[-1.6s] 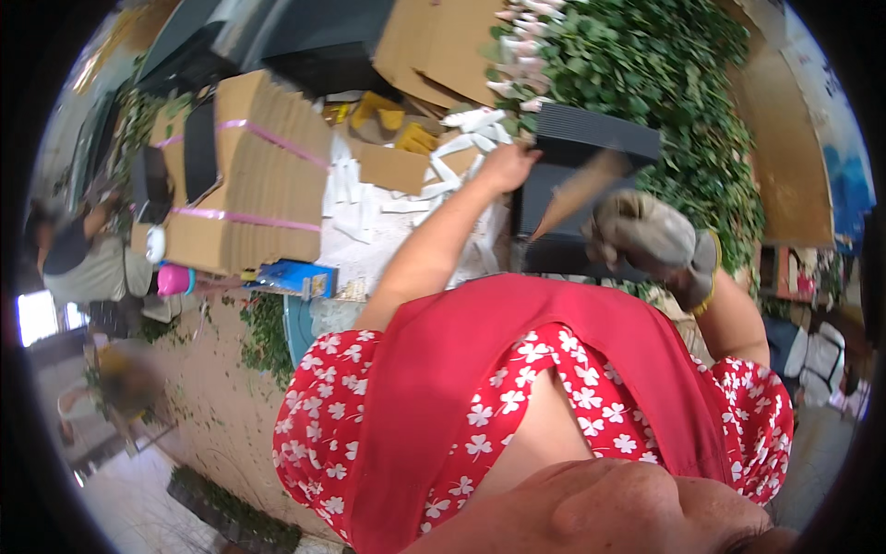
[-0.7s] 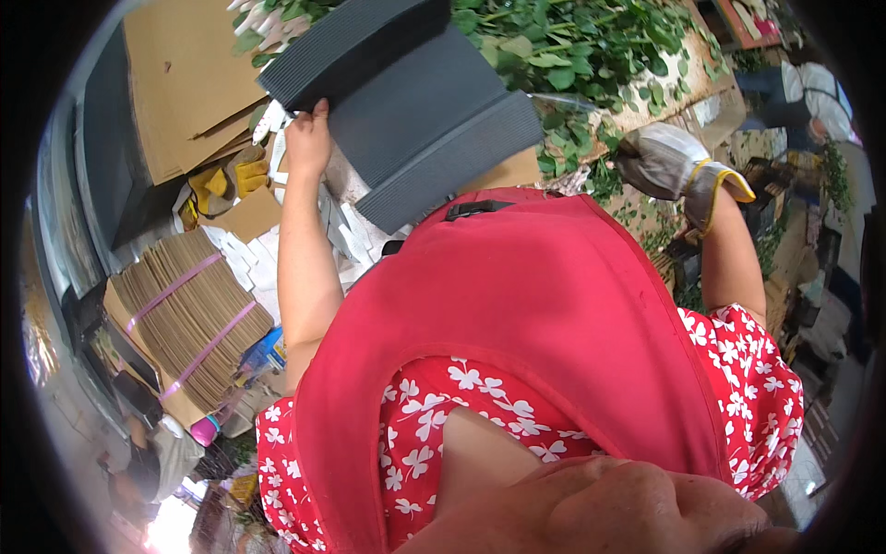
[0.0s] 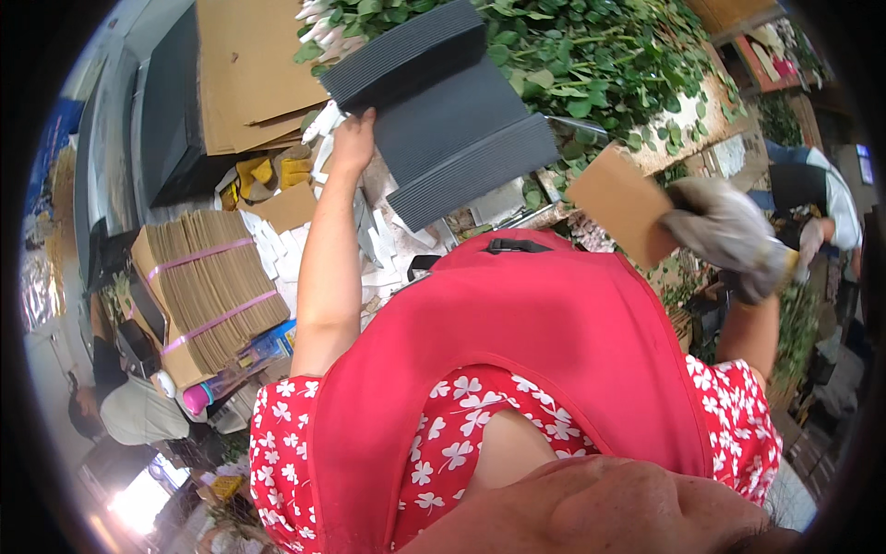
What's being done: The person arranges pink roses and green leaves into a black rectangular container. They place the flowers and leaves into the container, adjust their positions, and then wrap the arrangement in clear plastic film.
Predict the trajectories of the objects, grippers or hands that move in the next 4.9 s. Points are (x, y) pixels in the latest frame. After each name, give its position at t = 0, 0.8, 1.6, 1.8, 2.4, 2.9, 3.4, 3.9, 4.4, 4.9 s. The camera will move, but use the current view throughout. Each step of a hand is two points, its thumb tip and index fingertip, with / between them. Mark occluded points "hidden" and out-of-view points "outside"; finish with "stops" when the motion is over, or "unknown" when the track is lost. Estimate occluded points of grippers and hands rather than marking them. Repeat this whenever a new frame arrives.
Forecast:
black corrugated wrapper with clear film: (443, 119) (454, 118) (435, 103) (435, 103) (441, 101) (466, 126) (459, 124) (463, 128) (461, 122) (456, 120)
brown cardboard rectangle: (626, 204) (429, 134) (426, 132) (433, 140) (423, 120) stops
rose with white net sleeve: hidden hidden hidden hidden (406, 32) (444, 72) (399, 5) outside hidden hidden
left hand: (371, 107)/(363, 126) (386, 120)/(386, 128) (429, 184)/(428, 110) (436, 191)/(433, 170) (423, 100)/(425, 54) (410, 97)/(404, 98) (409, 97)/(400, 96) (419, 99)/(404, 96) (424, 98)/(410, 96) (418, 92)/(403, 87)
right hand: (664, 225)/(660, 205) (448, 132)/(466, 139) (442, 170)/(451, 158) (418, 61)/(412, 56) outside (544, 71)/(552, 70) (494, 1)/outside outside outside outside

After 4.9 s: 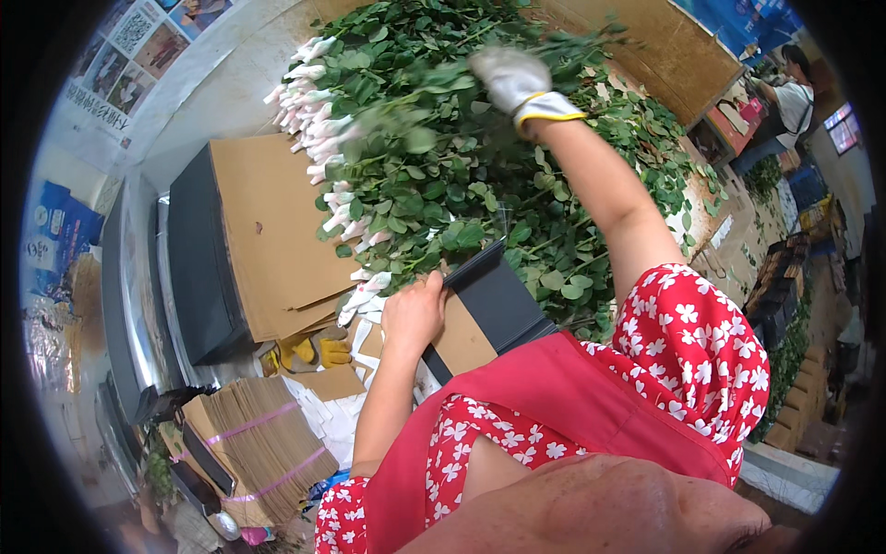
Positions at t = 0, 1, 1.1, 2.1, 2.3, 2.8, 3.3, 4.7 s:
rose with white net sleeve: hidden hidden hidden (390, 163) (423, 239) hidden hidden hidden
left hand: (444, 291)/(431, 288) (454, 365)/(456, 355) (454, 365)/(456, 355) (457, 359)/(458, 357) (458, 356)/(458, 353) (445, 363)/(446, 349) (306, 167)/(319, 156) (433, 190)/(429, 188)
right hand: (497, 71)/(488, 67) (496, 225)/(490, 220) (495, 228)/(490, 224) (513, 116)/(505, 113) (508, 224)/(495, 219) (456, 132)/(445, 125) (397, 154)/(365, 109) unknown

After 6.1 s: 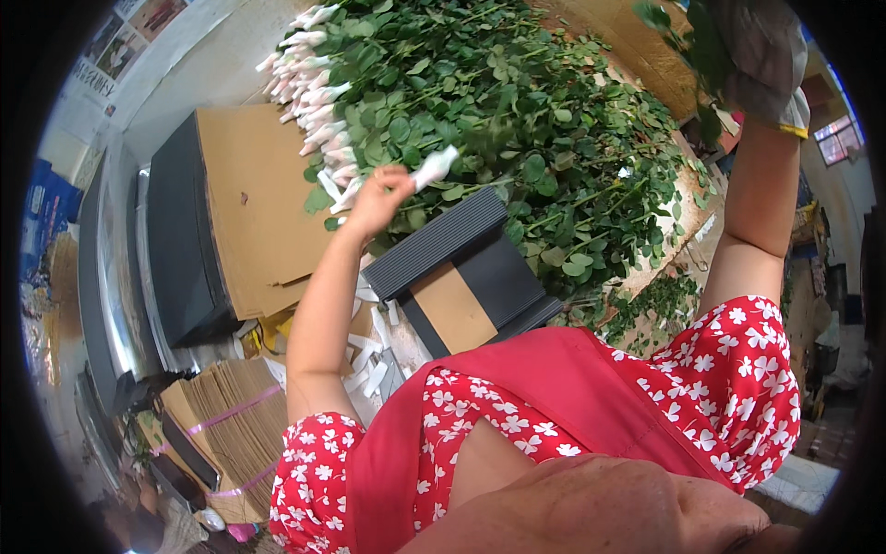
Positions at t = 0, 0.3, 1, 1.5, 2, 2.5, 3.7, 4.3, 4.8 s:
bunch of pink roses: (699, 42) (689, 40) (667, 37) (540, 64) (515, 150) (527, 181) (686, 48) (621, 47) (759, 62)
rose with white net sleeve: (485, 141) (483, 133) (411, 138) (402, 200) (403, 226) hidden hidden hidden hidden
left hand: (412, 184)/(413, 186) (413, 135)/(414, 138) (345, 177)/(346, 157) (349, 228)/(349, 207) (363, 264)/(360, 246) (371, 196)/(359, 173) (347, 187)/(352, 168) (384, 111)/(375, 86) (339, 141)/(343, 139)

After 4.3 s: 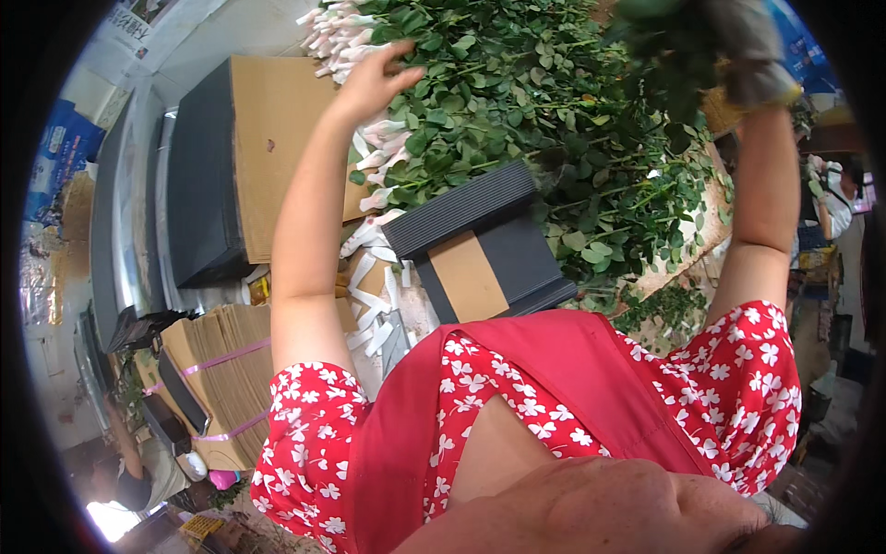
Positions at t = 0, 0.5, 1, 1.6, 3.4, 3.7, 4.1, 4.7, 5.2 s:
bunch of pink roses: (671, 42) (804, 85) (671, 48) (473, 194) (795, 74) (532, 233) (504, 245) (500, 268) (489, 271)
left hand: (423, 71)/(417, 47) (373, 97)/(377, 96) (313, 107)/(320, 94) (344, 290)/(332, 264) (470, 291)/(472, 286) (471, 301)/(467, 263) (477, 304)/(473, 272) (478, 311)/(482, 298) (468, 311)/(465, 281)
right hand: outside (758, 8)/outside (633, 48)/outside (478, 200)/(452, 175) unknown

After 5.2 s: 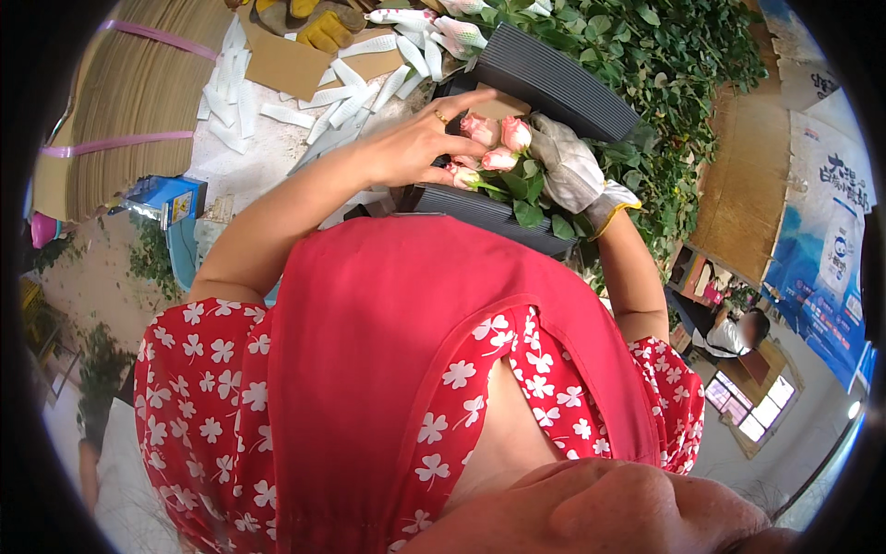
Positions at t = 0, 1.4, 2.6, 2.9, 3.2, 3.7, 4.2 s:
bunch of pink roses: (515, 163) (507, 153) (514, 150) (508, 145) (500, 146) stops
left hand: (455, 179)/(484, 150) (471, 144)/(491, 114) (406, 110)/(404, 89) (476, 164)/(492, 131) (458, 174)/(480, 129) (452, 153)/(466, 111) (462, 171)/(482, 131)
right hand: (524, 162)/(514, 125) (553, 123)/(548, 93) (575, 186)/(579, 156) (531, 174)/(540, 162) (522, 171)/(531, 159) (497, 173)/(504, 162) (486, 188)/(491, 181)

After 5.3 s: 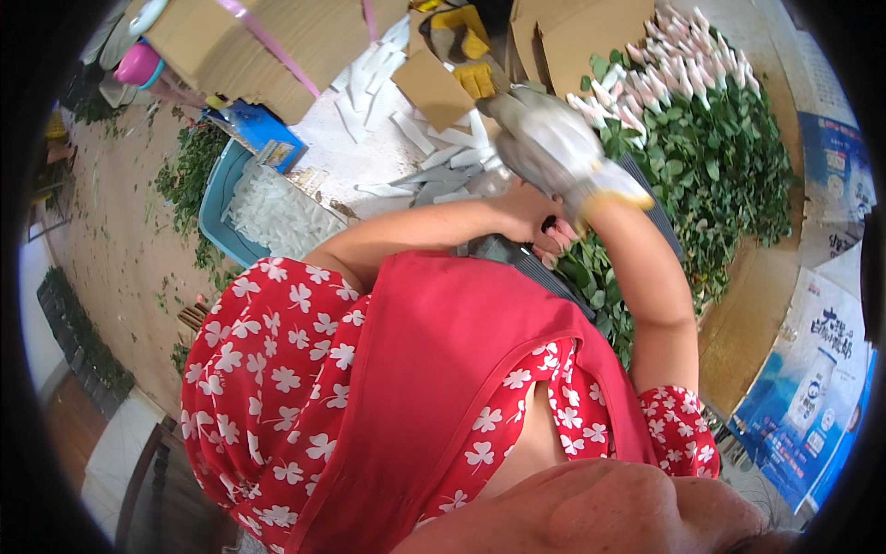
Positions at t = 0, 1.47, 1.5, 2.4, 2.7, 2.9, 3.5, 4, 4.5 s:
black corrugated wrapper with clear film: (588, 229) (588, 229) (588, 229) (587, 241) (577, 235) (579, 233) (567, 225) (572, 226) (582, 238)
brown cardboard rectangle: (433, 90) (559, 233) (554, 229) hidden hidden hidden hidden hidden hidden
bunch of pink roses: (579, 256) (621, 266) (621, 266) hidden hidden hidden hidden hidden hidden
left hand: (553, 259)/(574, 234) (530, 259)/(574, 239) (528, 256)/(572, 236) (530, 205)/(548, 215) (537, 229)/(569, 203) (535, 246)/(583, 207) (539, 227)/(579, 216) (546, 225)/(579, 218) (565, 243)/(587, 232)
right hand: (504, 137)/(501, 111) (582, 270)/(589, 268) (591, 267)/(598, 263) (563, 263)/(570, 254) (578, 230)/(587, 220) (587, 237)/(598, 223) (636, 319)/(648, 319) (605, 334)/(605, 321) (619, 290)/(629, 280)

